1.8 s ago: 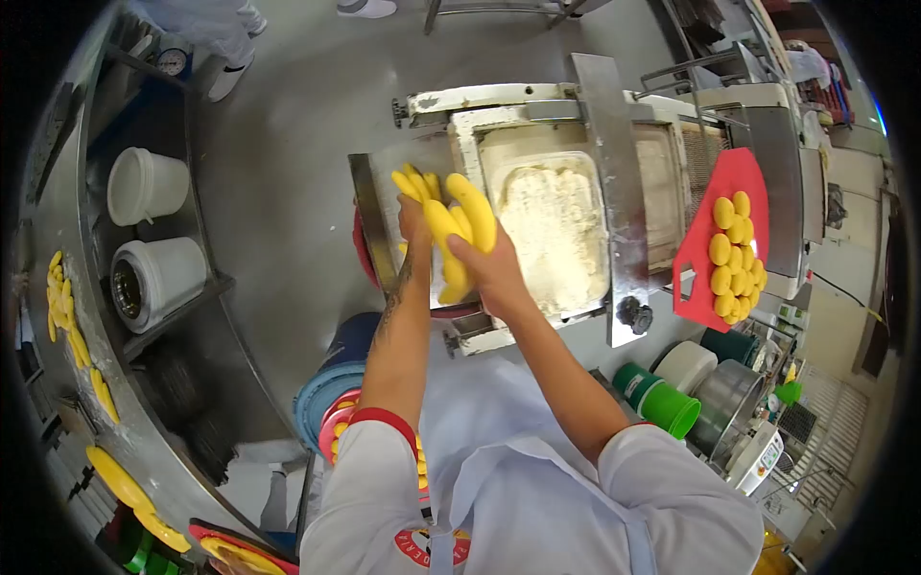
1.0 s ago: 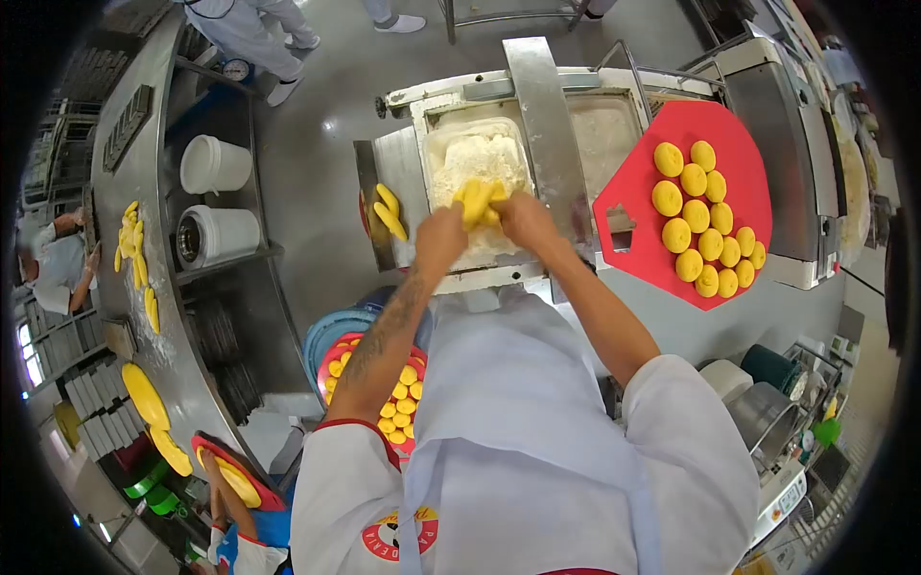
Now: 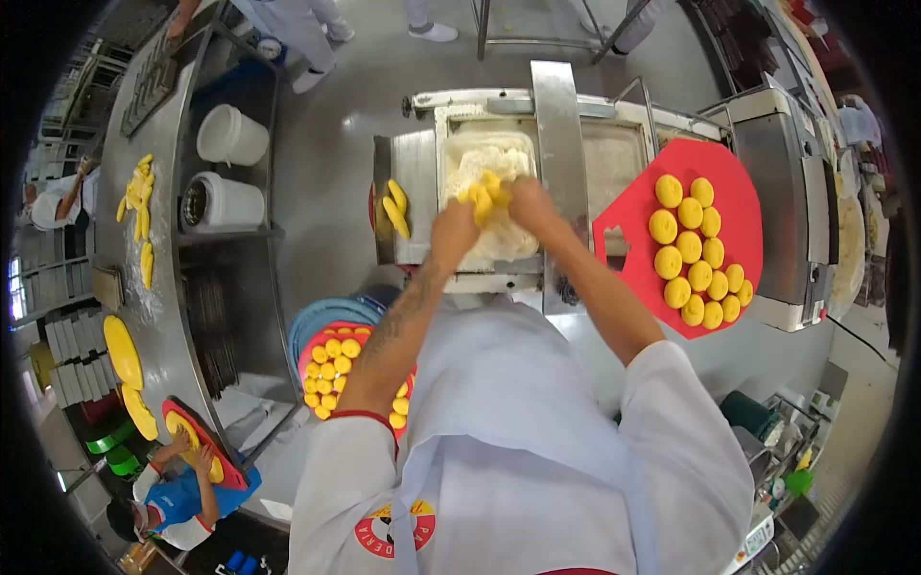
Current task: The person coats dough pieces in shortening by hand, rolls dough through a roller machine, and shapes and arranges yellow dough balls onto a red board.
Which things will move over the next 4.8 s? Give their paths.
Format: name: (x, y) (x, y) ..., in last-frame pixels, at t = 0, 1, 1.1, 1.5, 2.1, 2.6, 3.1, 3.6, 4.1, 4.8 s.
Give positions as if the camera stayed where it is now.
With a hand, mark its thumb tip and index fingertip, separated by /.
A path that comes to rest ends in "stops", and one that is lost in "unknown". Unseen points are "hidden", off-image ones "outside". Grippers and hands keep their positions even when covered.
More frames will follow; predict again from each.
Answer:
bunch of yellow dough logs: (495, 191) (347, 96) (246, 104) (141, 278) stops
bunch of yellow dough logs: (476, 201) (222, 187) (168, 205) (132, 231) stops
small bunch of yellow dough logs: (396, 208) (396, 208) (396, 208) (396, 208) (386, 194) (379, 190) (430, 155) (477, 190) (475, 161) (123, 200)
yellow dough log: hidden (474, 202) (474, 202) (474, 202) (482, 185) (503, 174) (564, 171) (593, 202) (603, 201) (134, 157)
left hand: (468, 221)/(470, 206) (161, 232)/(166, 223) (125, 252)/(130, 240) (281, 301)/(281, 292) (398, 198)/(361, 197) (377, 193)/(361, 167) (439, 147)/(424, 121) (472, 196)/(461, 176) (485, 172)/(470, 155) (122, 212)/(111, 213)
right hand: (512, 197)/(504, 177) (223, 136)/(228, 115) (151, 156)/(159, 140) (378, 239)/(374, 231) (491, 189)/(486, 174) (493, 177)/(500, 167) (572, 177)/(579, 167) (602, 213)/(609, 201) (611, 217)/(620, 202) (147, 181)/(134, 155)

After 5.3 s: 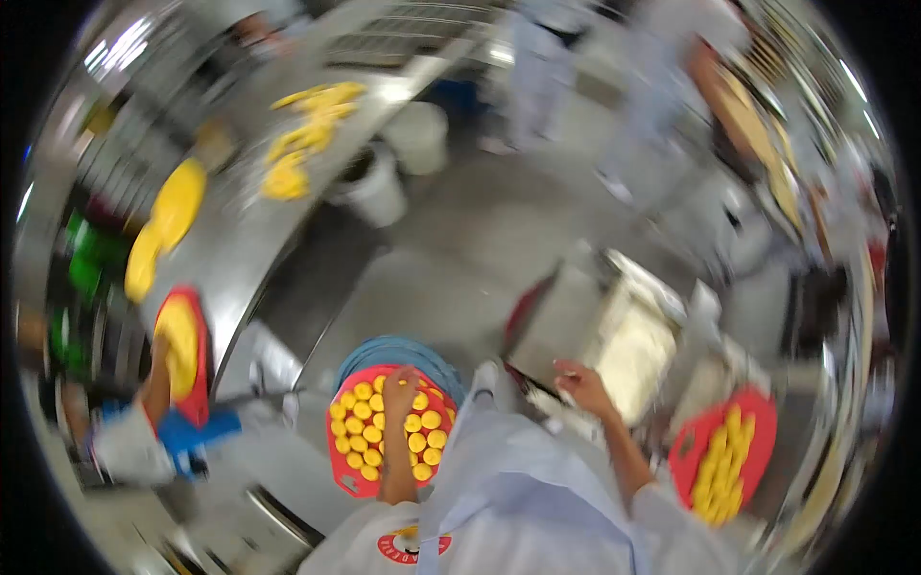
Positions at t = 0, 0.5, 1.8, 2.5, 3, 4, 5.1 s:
yellow dough ball: (755, 494) (755, 494) (790, 497) (838, 456) hidden hidden hidden
yellow dough ball: (742, 501) (742, 501) (785, 510) hidden (837, 466) hidden hidden
yellow dough ball: (754, 481) (754, 481) hidden hidden (826, 477) hidden hidden
yellow dough ball: (742, 483) (742, 483) (749, 479) (755, 471) (815, 464) hidden hidden
yellow dough ball: (731, 502) (731, 502) hidden hidden (809, 481) (803, 495) (816, 495)
yellow dough ball: (757, 406) (757, 406) (757, 406) (757, 406) (757, 406) (757, 406) (777, 407)
left hand: (414, 370)/(412, 364) (679, 410)/(684, 396) (744, 483)/(756, 467) (754, 476)/(761, 463) (811, 467)/(815, 455) (813, 468)/(810, 467) (781, 397)/(780, 386)
right hand: (552, 381)/(552, 357) (679, 494)/(675, 502) (784, 507)/(792, 490) unknown

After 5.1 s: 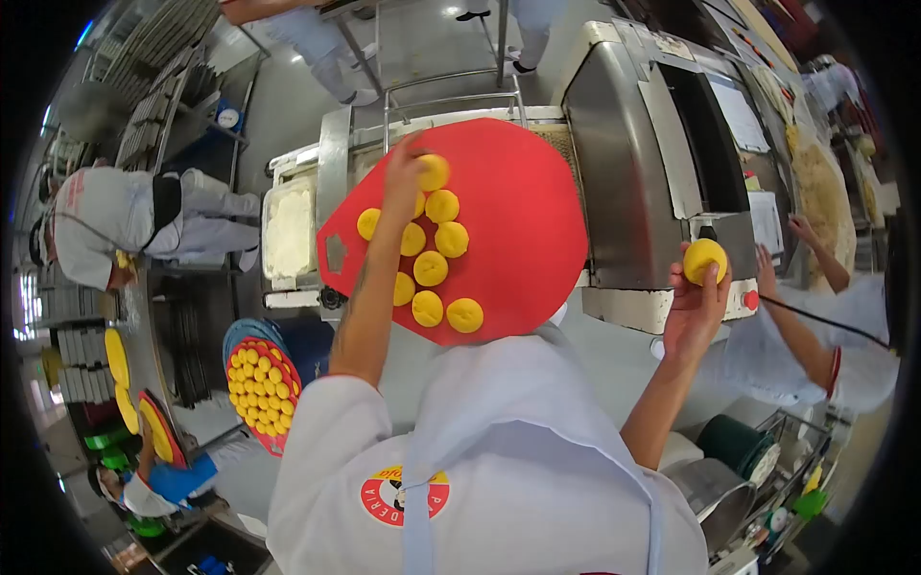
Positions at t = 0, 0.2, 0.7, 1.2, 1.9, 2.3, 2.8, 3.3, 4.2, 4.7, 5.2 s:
yellow dough ball: (704, 262) (756, 267) (733, 125) hidden hidden hidden hidden hidden hidden hidden hidden
yellow dough ball: (432, 171) (447, 205) (546, 154) (819, 170) hidden hidden hidden hidden hidden hidden hidden
yellow dough ball: (442, 206) (442, 206) (516, 199) (639, 151) (770, 112) (764, 148) hidden hidden hidden hidden hidden
yellow dough ball: (452, 239) (452, 239) (452, 239) (456, 238) (564, 230) (788, 187) (715, 185) hidden hidden hidden hidden
yellow dough ball: (416, 203) (416, 203) (416, 203) (416, 203) (416, 203) (416, 203) (447, 196) (681, 237) (741, 133) hidden hidden
yellow dough ball: (370, 223) (370, 223) (370, 223) (370, 223) (370, 223) (370, 223) (370, 223) (380, 221) (582, 219) (720, 178) hidden
yellow dough ball: (391, 260) (391, 260) (391, 260) (391, 260) (391, 260) (391, 260) hidden hidden hidden (382, 273) (632, 208)
yellow dough ball: (412, 239) (412, 239) (412, 239) (412, 239) (412, 239) (412, 239) (412, 239) (412, 239) (412, 239) (412, 239) (557, 242)
left hand: (419, 156)/(426, 144) (445, 201)/(440, 178) (531, 139)/(530, 146) (471, 258)/(473, 222) (559, 192)/(584, 202) (531, 170)/(507, 128) (464, 190)/(453, 185) (397, 223)/(369, 210) (531, 210)/(523, 192) (400, 257)/(387, 233) (584, 202)/(579, 180)
right hand: (720, 263)/(714, 242) (770, 266)/(781, 253) (681, 176)/(693, 147) (810, 180)/(817, 170) (767, 131)/(789, 124) (791, 196)/(803, 175) (637, 240)/(653, 212) (700, 233)/(692, 211) (626, 225)/(644, 171) (733, 214)/(739, 205) (611, 217)/(634, 176)

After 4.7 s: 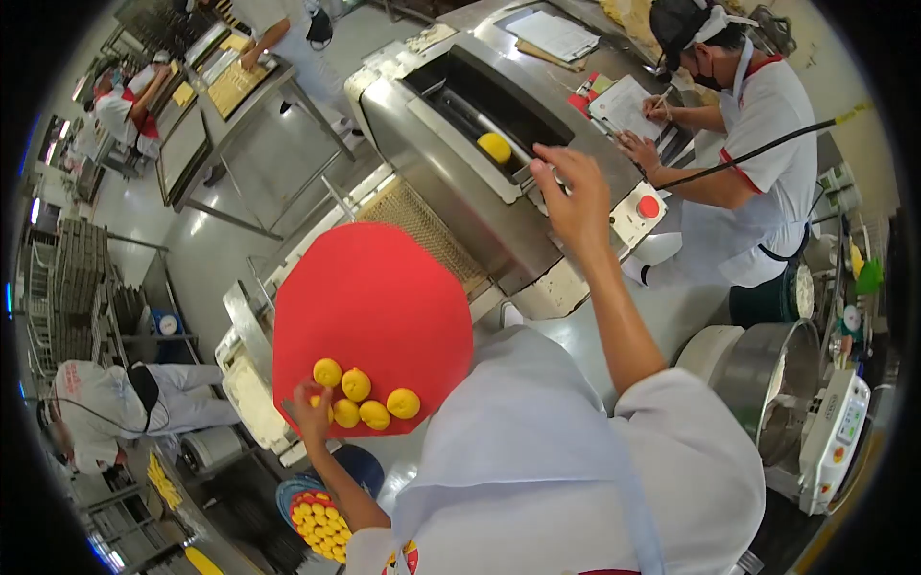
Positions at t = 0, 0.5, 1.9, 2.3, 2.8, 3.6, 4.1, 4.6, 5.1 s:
yellow dough ball: (319, 408) (376, 290) hidden hidden hidden hidden hidden hidden hidden
yellow dough ball: (327, 372) (368, 339) (561, 116) (642, 47) (708, 100) hidden hidden hidden hidden
yellow dough ball: (355, 384) (355, 384) (355, 384) (355, 384) (355, 384) (355, 384) (354, 378) (362, 343) (407, 300)
yellow dough ball: (345, 414) (345, 414) (345, 414) (345, 414) (345, 414) (330, 422) (347, 397) (382, 356) (412, 340)
yellow dough ball: (374, 415) (374, 415) (374, 415) (374, 415) (374, 415) (374, 415) (378, 376) (386, 311) (500, 144)
yellow dough ball: (403, 402) (403, 402) (403, 402) (403, 402) (403, 402) (392, 401) (513, 137) (440, 99) hidden
left hand: (327, 387)/(308, 373) (354, 303)/(349, 280) (341, 377)/(321, 361) (351, 388)/(332, 377) (355, 396)/(332, 386) (330, 404)/(332, 405) (355, 383)/(330, 376) (374, 331)/(361, 319) (393, 294)/(411, 272)
right hand: (530, 169)/(535, 151) (384, 295)/(378, 247) (566, 132)/(567, 90) (664, 52)/(675, 18) (718, 107)/(686, 54) (397, 406)/(390, 382) (522, 136)/(548, 101) (419, 273)/(413, 218) (533, 183)/(542, 148)

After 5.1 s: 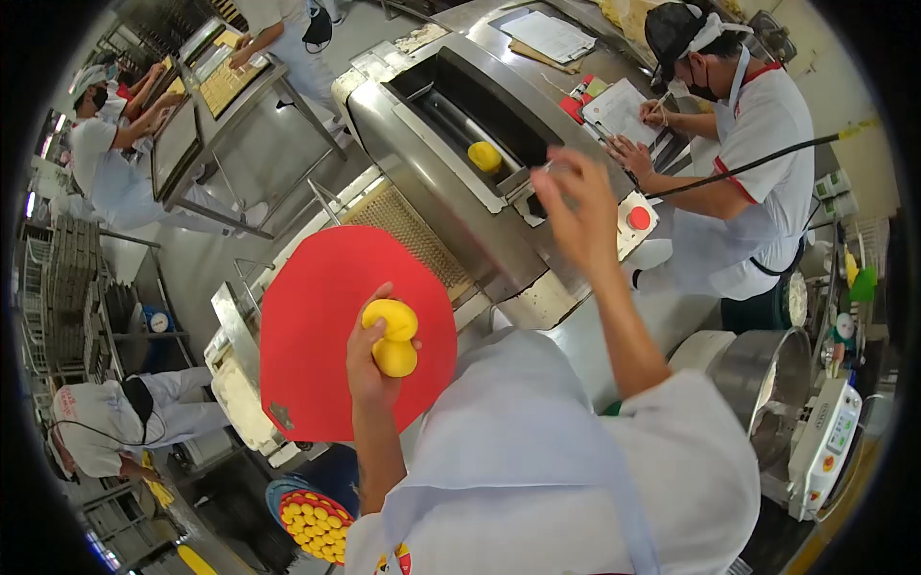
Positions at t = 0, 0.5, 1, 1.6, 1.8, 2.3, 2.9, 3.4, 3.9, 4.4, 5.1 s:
red cutting board: (355, 331) (355, 331) (355, 331) (355, 331) (340, 349) (310, 446) outside outside outside outside hidden
yellow dough ball: (389, 319) (539, 11) (460, 114) hidden hidden hidden hidden hidden hidden hidden hidden
yellow dough ball: (396, 356) (406, 337) (492, 233) (472, 172) hidden hidden hidden hidden hidden hidden hidden
left hand: (374, 314)/(393, 289) (371, 301)/(407, 289) (498, 314)/(439, 244) (335, 452)/(331, 447) (348, 440)/(349, 427) (337, 553)/(325, 539) outside outside outside outside (248, 424)/(253, 425)
right hand: (520, 199)/(530, 161) (510, 23)/outside (500, 238)/(500, 183) (582, 277)/(585, 288) (482, 384)/(486, 393) (374, 368)/(361, 368) outside outside outside (380, 556)/(393, 555) (242, 470)/(248, 457)

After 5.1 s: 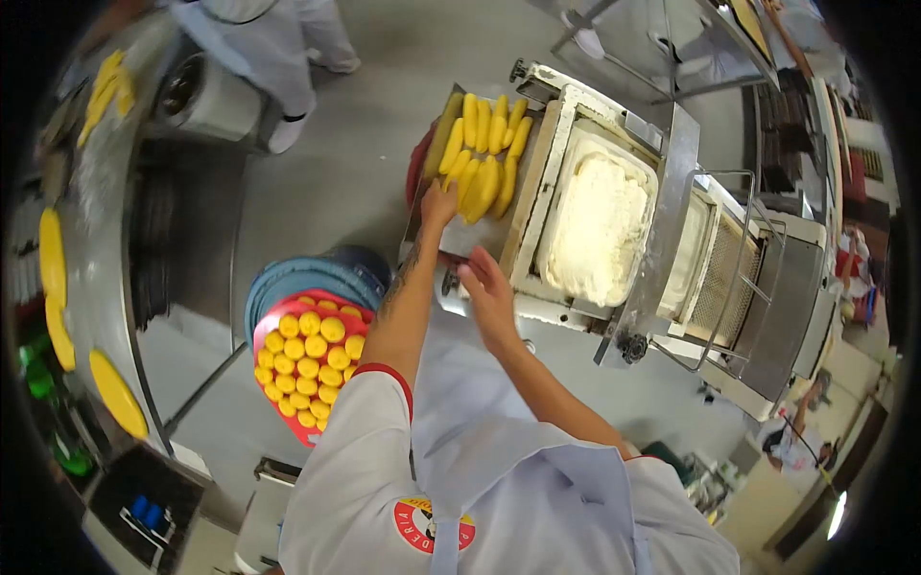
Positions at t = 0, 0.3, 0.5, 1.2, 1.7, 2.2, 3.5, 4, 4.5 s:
large bunch of yellow dough logs: (475, 184) (478, 174) (476, 175) (637, 172) (608, 241) (594, 229) (654, 225) (631, 243) (458, 239)
left hand: (456, 178)/(439, 179) (474, 180)/(457, 186) (470, 179)/(469, 188) (637, 181)/(619, 143) (584, 229)/(591, 218) (586, 233)/(590, 222) (605, 242)/(612, 237) (593, 259)/(595, 254) (445, 290)/(432, 239)
right hand: (465, 270)/(478, 251) (475, 179)/(519, 187) (480, 173)/(498, 186) (671, 204)/(663, 192) (622, 270)/(635, 238) (607, 279)/(609, 252) (659, 283)/(666, 261) (623, 284)/(629, 270) (644, 283)/(628, 273)

